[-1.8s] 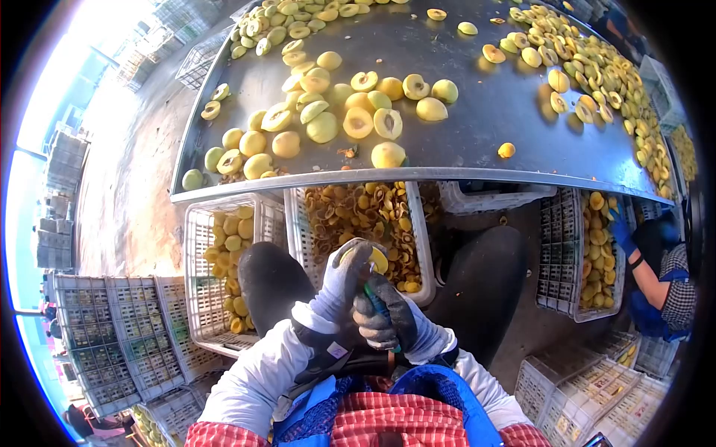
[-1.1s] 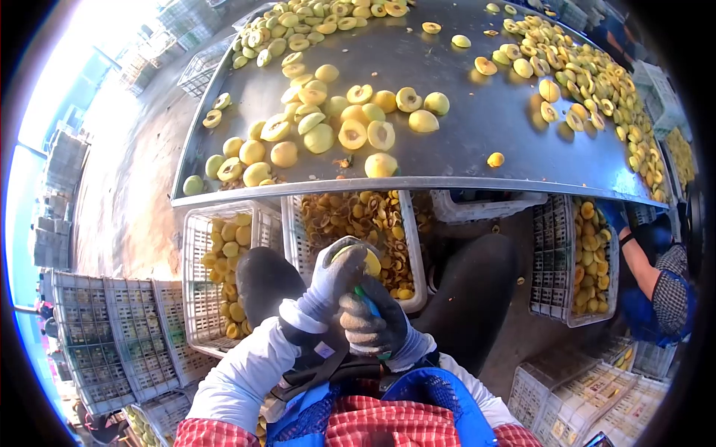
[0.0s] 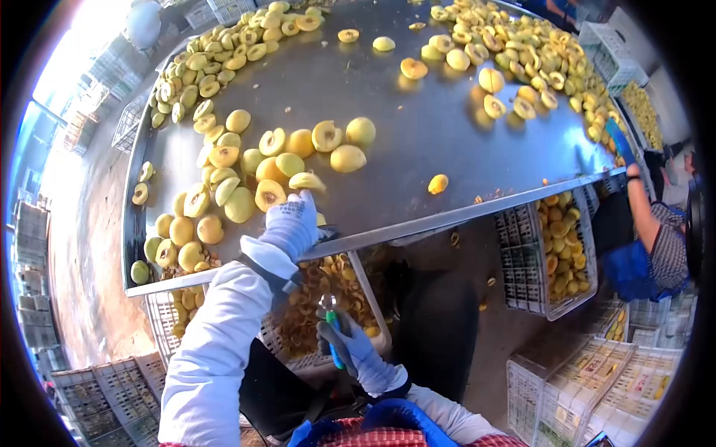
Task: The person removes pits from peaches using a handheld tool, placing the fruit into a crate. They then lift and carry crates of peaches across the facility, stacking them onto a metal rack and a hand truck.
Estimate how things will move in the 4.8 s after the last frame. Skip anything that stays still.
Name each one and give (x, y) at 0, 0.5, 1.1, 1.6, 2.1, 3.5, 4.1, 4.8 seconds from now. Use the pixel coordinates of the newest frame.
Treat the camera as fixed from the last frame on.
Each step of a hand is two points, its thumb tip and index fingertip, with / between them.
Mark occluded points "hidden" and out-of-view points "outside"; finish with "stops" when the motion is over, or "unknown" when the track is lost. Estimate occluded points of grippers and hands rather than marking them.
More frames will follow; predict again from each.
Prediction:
pitting tool with green and blue handle: (332, 326) (348, 318) (321, 350) (319, 391) (305, 368) (330, 322) (328, 344) (332, 347)
yellow peach half: (318, 220) (279, 218) (304, 317) (315, 339) hidden hidden hidden hidden
yellow-green peach half: (360, 132) (360, 132) (360, 132) (360, 132) (360, 132) (312, 297) (302, 321) (315, 323)
pale yellow peach half: (307, 183) (290, 234) stops
left hand: (325, 229)/(303, 200) (289, 239)/(268, 204) (278, 331)/(294, 313) (296, 348)/(321, 338) (192, 308)/(164, 279) (294, 292)/(303, 274) (292, 322)/(296, 297) (314, 325)/(316, 307)
right hand: (322, 327)/(320, 314) (340, 320)/(337, 313) (316, 359)/(318, 341) (325, 379)/(319, 409) (302, 359)/(295, 377) (319, 331)/(326, 322) (319, 358)/(323, 340) (333, 355)/(321, 344)

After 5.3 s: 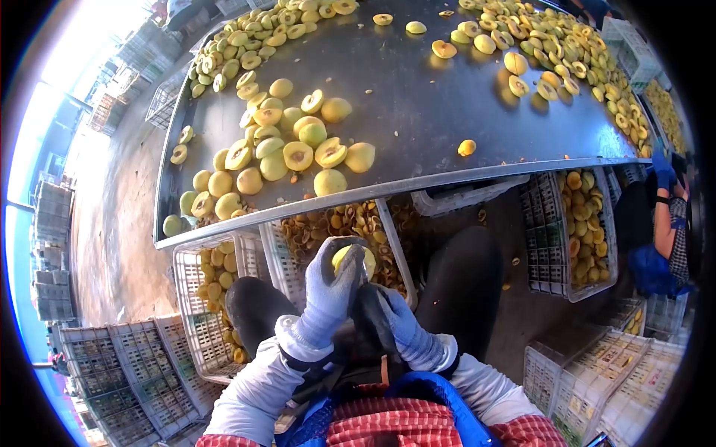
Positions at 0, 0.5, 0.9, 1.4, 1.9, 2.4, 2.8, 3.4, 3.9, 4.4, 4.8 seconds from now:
pitting tool with green and blue handle: (370, 281) (377, 280) (375, 302) (363, 307) (351, 288) (376, 270) (385, 269) (369, 301) (367, 299) (341, 321) (345, 283)
yellow-green peach half: (354, 261) (362, 258) (368, 264) (299, 274) hidden hidden hidden hidden hidden hidden hidden
pale yellow peach half: (330, 183) (330, 183) (330, 183) (330, 183) (330, 183) (322, 169) (360, 242) (345, 281) (352, 278) (258, 281) hidden
yellow peach half with pit: (330, 153) (330, 153) (330, 153) (330, 153) (330, 153) (330, 153) (330, 153) (330, 153) (330, 153) (330, 153) (334, 137)
left hand: (359, 251)/(360, 245) (361, 249)/(363, 244) (376, 258)/(380, 249) (272, 261)/(293, 259) (316, 191)/(295, 177) (335, 184)/(315, 155) (336, 250)/(355, 211) (338, 271)/(342, 251) (350, 271)/(358, 256) (265, 281)/(256, 268) (365, 175)/(364, 137)
right hand: (368, 304)/(362, 285) (371, 293)/(364, 286) (378, 288)/(368, 321) (369, 290)/(360, 325) (351, 286)/(333, 296) (377, 265)/(367, 264) (376, 279)/(377, 273) (359, 311)/(362, 300) (363, 312)/(354, 307) (353, 306)/(343, 341) (351, 276)/(342, 307)

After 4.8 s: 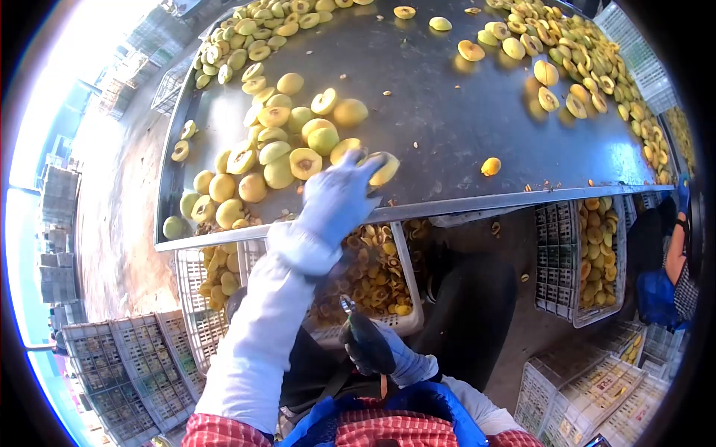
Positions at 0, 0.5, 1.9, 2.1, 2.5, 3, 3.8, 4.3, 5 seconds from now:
pitting tool with green and blue handle: (351, 315) (411, 288) (372, 286) (387, 283) (381, 313) (373, 352) (378, 290) (382, 307) (333, 311)
pointed yellow peach half: (381, 169) (384, 257) hidden hidden hidden hidden hidden hidden hidden
yellow peach half with pit: (347, 151) (365, 136) stops
yellow peach half with pit: (305, 163) (305, 163) (319, 171) (358, 255) (365, 289) (351, 314) hidden hidden hidden
yellow-green peach half: (323, 140) (323, 140) (323, 140) (323, 140) (323, 140) (323, 140) (356, 160) (376, 282) hidden
left hand: (380, 199)/(381, 156) (384, 243)/(395, 229) (328, 177)/(318, 155) (364, 240)/(364, 231) (363, 276)/(371, 265) (325, 291)/(357, 291) (367, 173)/(357, 145) (369, 268)/(383, 260) (210, 219)/(198, 204)
right hand: (358, 310)/(346, 339) (391, 306)/(393, 298) (379, 289)/(358, 307) (379, 295)/(378, 283) (369, 323)/(370, 313) (382, 335)/(370, 370) (386, 290)/(365, 313) (373, 324)/(378, 300) (338, 307)/(326, 333)

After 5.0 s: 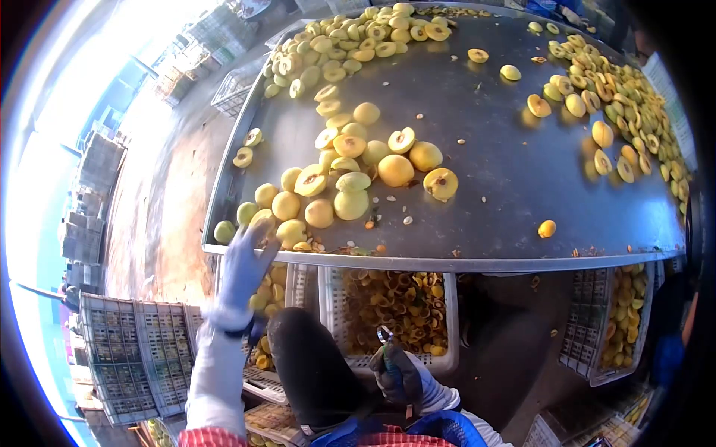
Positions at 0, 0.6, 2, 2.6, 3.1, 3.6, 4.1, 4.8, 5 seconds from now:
pitting tool with green and blue handle: (388, 349) (417, 329) (413, 370) (425, 330) (429, 349) (425, 367) (415, 397) (396, 359) (412, 345)
yellow peach half: (291, 234) (365, 280) (249, 301) hidden hidden hidden hidden hidden hidden
pale green peach half: (350, 202) (350, 202) (350, 202) (375, 224) (421, 333) (429, 360) (416, 355) hidden hidden
orange-yellow peach half: (319, 213) (319, 213) (319, 213) (319, 213) (319, 213) (319, 213) (319, 213) (323, 229) (331, 218)
left hand: (279, 241)/(268, 222) (373, 272)/(372, 252) (257, 309)/(241, 297) (383, 239)/(373, 206) (412, 329)/(417, 306) (433, 357)/(438, 331) (399, 335)/(420, 338) (332, 245)/(309, 233) (344, 233)/(328, 213)
right hand: (394, 346)/(377, 367) (404, 350)/(407, 333) (421, 359)/(398, 378) (427, 338)/(414, 337) (414, 364)/(421, 349) (418, 389)/(403, 386) (431, 384)/(414, 416) (405, 348)/(387, 370) (422, 339)/(400, 356)

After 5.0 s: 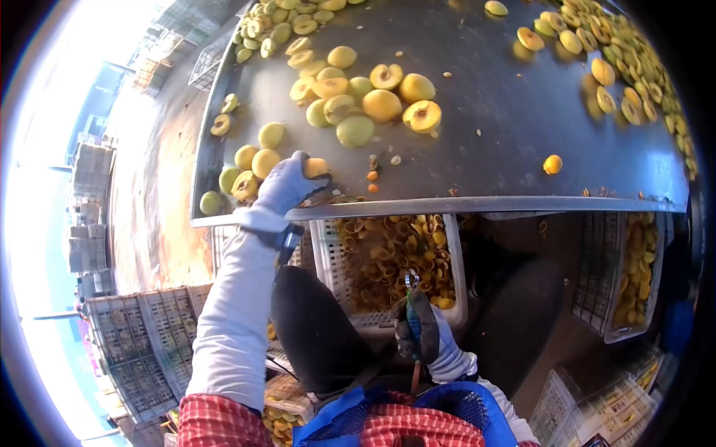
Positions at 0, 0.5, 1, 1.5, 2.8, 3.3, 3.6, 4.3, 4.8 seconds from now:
pitting tool with green and blue handle: (412, 299) (411, 302) (436, 295) (412, 336) (381, 336) (374, 314) (383, 309) (426, 290) (417, 280)
orange-yellow peach half: (314, 169) (392, 277) (386, 294) (388, 305) hidden hidden hidden hidden hidden
small green peach half: (230, 180) (230, 180) (230, 180) (230, 180) (230, 180) (254, 164) (278, 150) (233, 190) (229, 198)
yellow peach half with pit: (245, 186) (245, 186) (245, 186) (245, 186) (245, 186) (245, 186) (245, 186) (245, 186) (312, 200)
yellow peach half: (266, 163) (266, 163) (266, 163) (266, 163) (266, 163) (266, 163) (320, 142) (326, 141) (326, 141)
small yellow peach half: (246, 158) (246, 158) (246, 158) (246, 158) (246, 158) (259, 144) (266, 129) (276, 135) (276, 135)
yellow-green peach half: (271, 135) (271, 135) (271, 135) (271, 135) (271, 135) (271, 135) (289, 111) (295, 115) (295, 115)
left hand: (326, 182)/(307, 163) (377, 268)/(396, 248) (387, 293)/(395, 282) (388, 318)/(380, 288) (237, 279)/(221, 266) (260, 152)/(243, 142) (289, 154)/(278, 136) (240, 192)/(234, 178) (317, 189)/(314, 174)
right hand: (422, 292)/(399, 313) (400, 317)/(400, 301) (418, 310)/(423, 296) (401, 352)/(410, 326) (388, 322)/(373, 352) (377, 305)/(365, 329) (386, 302)/(376, 324) (424, 297)/(413, 305) (412, 294)/(410, 292)

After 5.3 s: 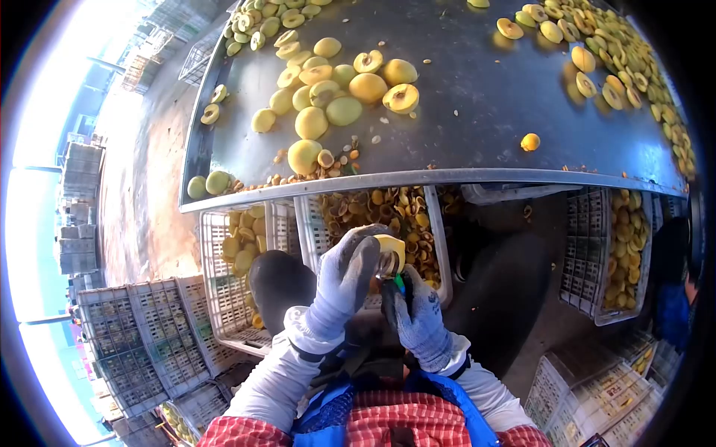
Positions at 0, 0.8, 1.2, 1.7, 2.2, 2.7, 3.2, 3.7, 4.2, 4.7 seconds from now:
pitting tool with green and blue handle: (398, 282) (401, 300) (404, 304) (402, 307) (389, 311) (380, 269) (388, 276) (384, 319) (377, 307) (357, 273)
yellow peach half with pit: (385, 254) (383, 277) (388, 280) (389, 290) (240, 264) hidden hidden hidden hidden hidden
yellow peach half: (304, 156) (304, 156) (304, 156) (304, 156) (304, 156) (310, 150) (369, 245) (380, 270) (239, 264) hidden
left hand: (372, 242)/(381, 230) (384, 267)/(388, 251) (387, 273)/(389, 253) (393, 284)/(396, 263) (238, 256)/(231, 242) (315, 165)/(309, 132) (358, 242)/(365, 218) (379, 271)/(381, 243) (229, 262)/(233, 251) (327, 138)/(320, 105)
right hand: (382, 297)/(385, 281) (386, 317)/(388, 299) (390, 322)/(393, 302) (387, 327)/(393, 303) (400, 296)/(383, 328) (388, 262)/(371, 288) (375, 291)/(380, 273) (391, 298)/(386, 333) (388, 289)/(373, 324) (355, 271)/(341, 291)

